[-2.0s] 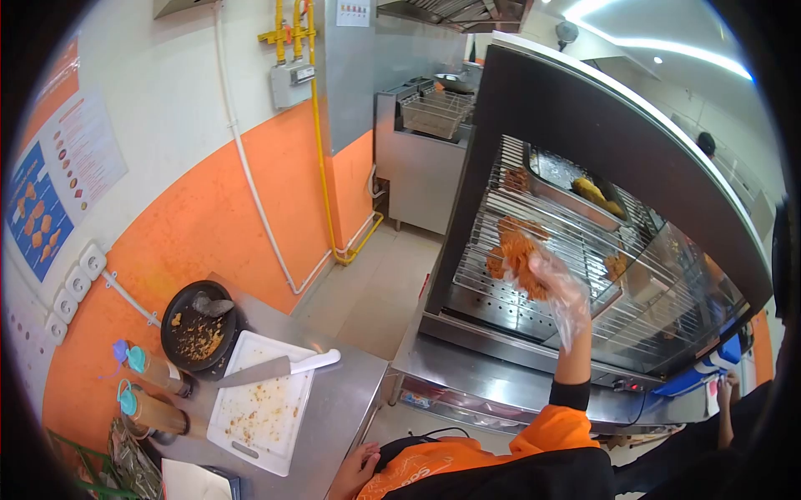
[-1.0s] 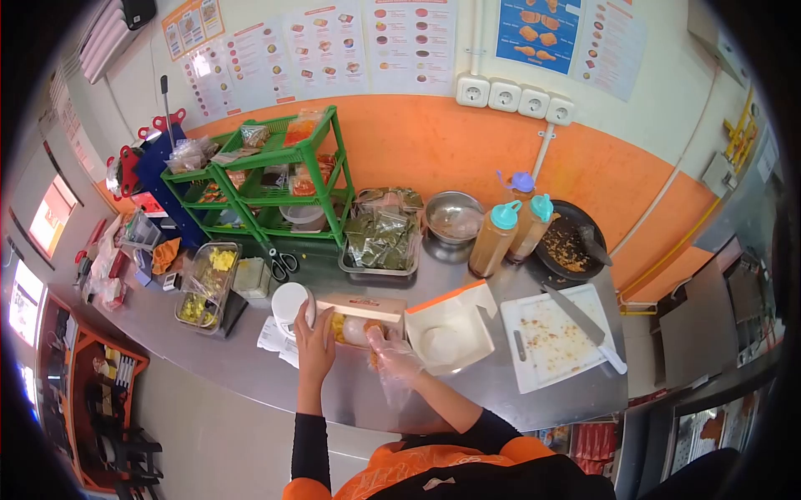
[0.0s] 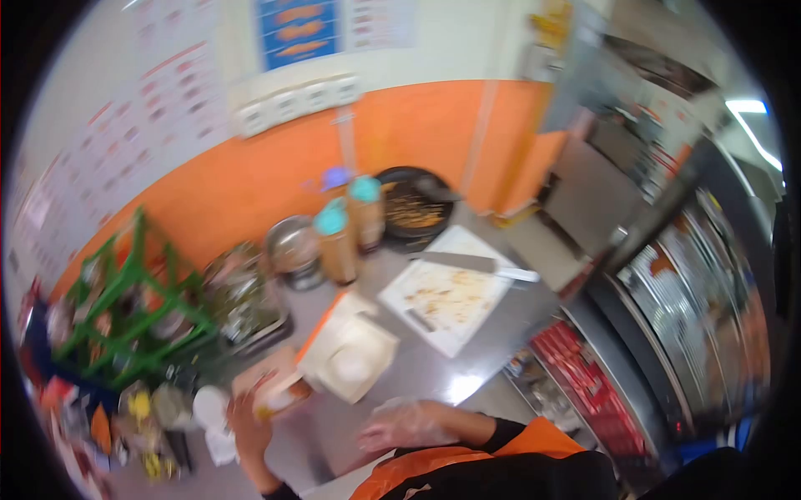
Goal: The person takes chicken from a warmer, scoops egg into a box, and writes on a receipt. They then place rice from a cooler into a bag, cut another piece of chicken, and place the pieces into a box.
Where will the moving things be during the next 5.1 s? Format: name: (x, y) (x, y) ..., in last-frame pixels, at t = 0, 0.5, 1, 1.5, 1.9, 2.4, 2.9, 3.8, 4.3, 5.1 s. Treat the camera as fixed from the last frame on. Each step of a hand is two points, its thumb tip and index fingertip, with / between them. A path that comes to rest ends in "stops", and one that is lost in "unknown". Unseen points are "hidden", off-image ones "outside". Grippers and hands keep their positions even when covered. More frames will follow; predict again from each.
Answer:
breaded chicken fillet: (721, 246) (721, 246) (720, 238) (718, 229) (729, 254) (501, 283) (480, 292) stops
sliding glass warmer door: (713, 325) (713, 325) (713, 325) (713, 325) (713, 325) hidden hidden (714, 322) (688, 279) (681, 279)
left hand: (261, 416)/(250, 395) (550, 389)/(545, 373) (604, 406)/(599, 394) (598, 403)/(594, 391) (602, 403)/(596, 390) (549, 428)/(537, 417) (544, 406)/(534, 395) (562, 388)/(554, 380) (445, 328)/(431, 323) (450, 340)/(428, 337)
right hand: (382, 434)/(363, 425) (703, 318)/(706, 313) (727, 229)/(726, 225) (727, 236)/(728, 226) (727, 277)/(739, 261) (512, 299)/(507, 280) (547, 296)/(556, 265) (694, 294)/(695, 294) (668, 252)/(668, 254) (512, 272)/(510, 264)

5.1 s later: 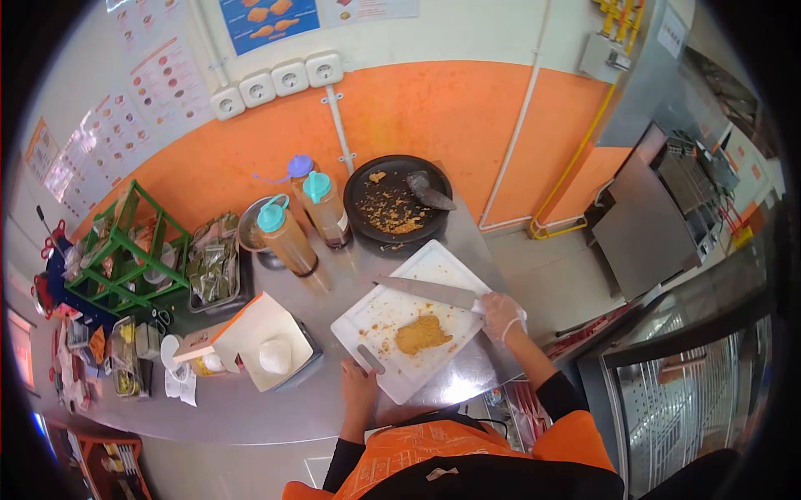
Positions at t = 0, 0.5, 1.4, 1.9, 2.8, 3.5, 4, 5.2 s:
breaded chicken fillet: (422, 334) (422, 334) (422, 334) (422, 334) (422, 334) (422, 334) (422, 334) (400, 332)
white-handled knife: (448, 295) (427, 338) (433, 338) (442, 328) (433, 327) (417, 342) (407, 347) (439, 293)
left hand: (372, 370)/(351, 358) (402, 290)/(398, 270) (406, 286)/(407, 265) (420, 271)/(418, 247) (408, 267)/(405, 246) (396, 288)/(397, 265) (381, 293)/(381, 271) (362, 364)/(348, 356)
right hand: (484, 314)/(487, 303) (445, 366)/(461, 368) (443, 364)/(457, 369) (456, 352)/(465, 358) (453, 346)/(456, 357) (433, 358)/(441, 365) (421, 371)/(433, 374) (406, 336)/(426, 304)

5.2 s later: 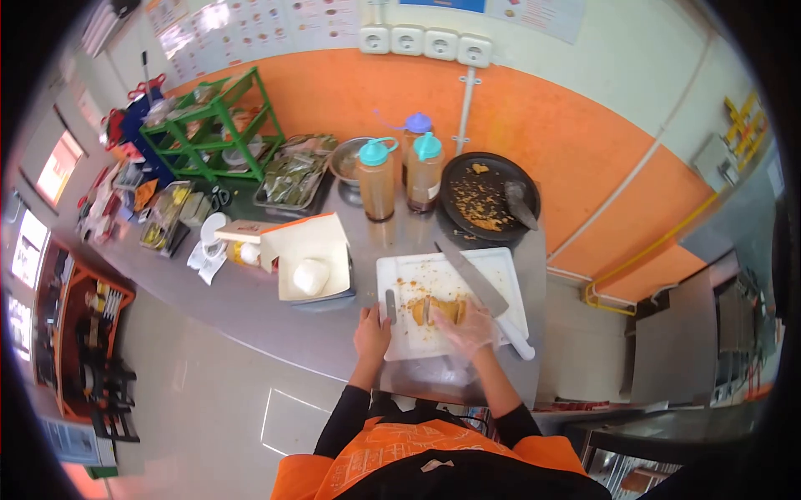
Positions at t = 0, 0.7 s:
breaded chicken fillet: (437, 310) (394, 282)
white cutting board: (451, 302) (417, 292)
left hand: (386, 321)/(377, 308) (272, 312)/(270, 299)
right hand: (439, 317)/(471, 299) (363, 285)/(384, 274)

